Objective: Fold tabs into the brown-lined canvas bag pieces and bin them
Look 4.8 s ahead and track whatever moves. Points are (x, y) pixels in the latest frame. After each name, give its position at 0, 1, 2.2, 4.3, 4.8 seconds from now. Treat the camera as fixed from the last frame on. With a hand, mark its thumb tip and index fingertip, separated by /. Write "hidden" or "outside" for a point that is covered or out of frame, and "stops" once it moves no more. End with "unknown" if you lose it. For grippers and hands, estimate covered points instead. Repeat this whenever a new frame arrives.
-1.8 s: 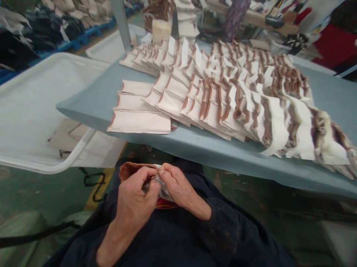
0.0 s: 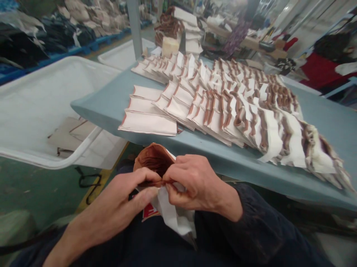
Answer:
brown-lined canvas bag piece with white strap: (163, 185) (120, 198) (27, 123) (75, 140) (84, 144)
left hand: (154, 187)/(161, 192) (167, 191)/(163, 187) outside (46, 153)/(40, 149) (40, 148)/(38, 148)
right hand: (171, 184)/(170, 191) (166, 190)/(156, 159) (50, 121)/(48, 122) (78, 128)/(77, 130) (87, 132)/(89, 132)

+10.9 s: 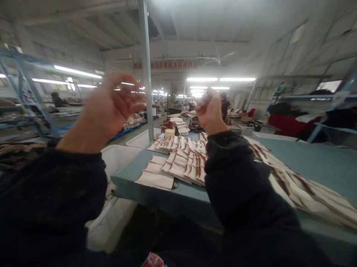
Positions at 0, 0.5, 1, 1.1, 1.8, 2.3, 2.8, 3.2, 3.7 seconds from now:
brown-lined canvas bag piece: (156, 174) (156, 174) (156, 174) (159, 174) (139, 140) (175, 208) (177, 207) (174, 227) (181, 225)
left hand: (134, 122)/(136, 123) (135, 173)/(132, 180) (150, 173)/(148, 172) (152, 172)/(150, 172) (139, 148)/(136, 152) (148, 205)/(158, 196) (158, 217)/(168, 207) (171, 221)/(176, 233) (180, 225)/(186, 237)
right hand: (204, 82)/(205, 98) (194, 186)/(196, 193) (177, 179)/(172, 173) (179, 178)/(173, 174) (174, 166)/(174, 160) (177, 186)/(180, 193) (187, 204)/(187, 211) (176, 234)/(178, 231) (180, 225)/(186, 229)

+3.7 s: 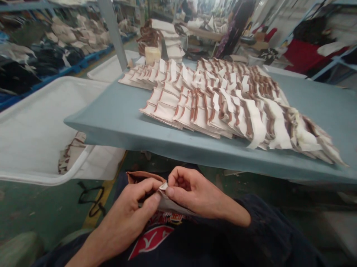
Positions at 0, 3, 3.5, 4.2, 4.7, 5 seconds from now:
brown-lined canvas bag piece: (162, 197) hidden (157, 159) (173, 171) (181, 179) (182, 184)
white fabric strip: hidden (205, 104) (187, 136) (169, 146) (173, 155) (173, 158)
right hand: (160, 193)/(170, 191) (209, 89)/(209, 100) (194, 125)/(192, 137) (165, 144)/(163, 145) (168, 144)/(169, 158) (170, 146)/(173, 160)

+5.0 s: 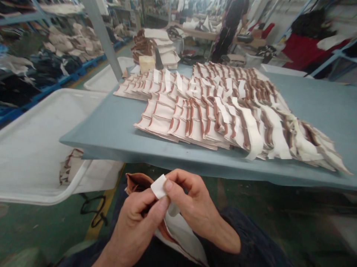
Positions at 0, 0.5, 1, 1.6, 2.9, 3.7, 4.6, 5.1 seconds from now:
brown-lined canvas bag piece: (170, 231) (157, 219) (157, 221) (157, 208) hidden (159, 209) (138, 202) (138, 205)
white fabric strip: (163, 193) (167, 206) (166, 206) (158, 181) (167, 198) (178, 201) (149, 189) (148, 184)
left hand: (167, 196)/(165, 222) (160, 187)/(154, 204) (154, 188)/(148, 211) (154, 179)/(156, 189) unknown
right hand: (160, 181)/(164, 194) (158, 183)/(162, 195) (154, 184)/(158, 195) (161, 183)/(157, 174) (168, 184)/(166, 194) (178, 175)/(183, 188) (148, 175)/(150, 188) (146, 172)/(147, 182)

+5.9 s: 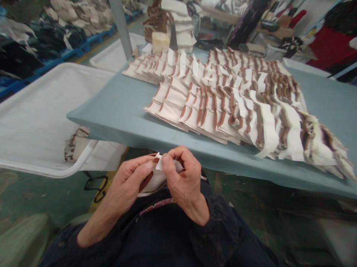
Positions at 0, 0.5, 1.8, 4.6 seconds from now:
brown-lined canvas bag piece: (155, 182) (159, 180) (144, 174) (176, 194)
white fabric strip: (166, 164) (165, 166) (158, 174) (192, 217)
left hand: (156, 160)/(163, 170) (164, 174)/(162, 172) (152, 175)/(160, 181) (170, 189)/(171, 189)
right hand: (166, 154)/(165, 165) (163, 156)/(163, 165) (158, 166)/(160, 172) (182, 193)/(186, 199)

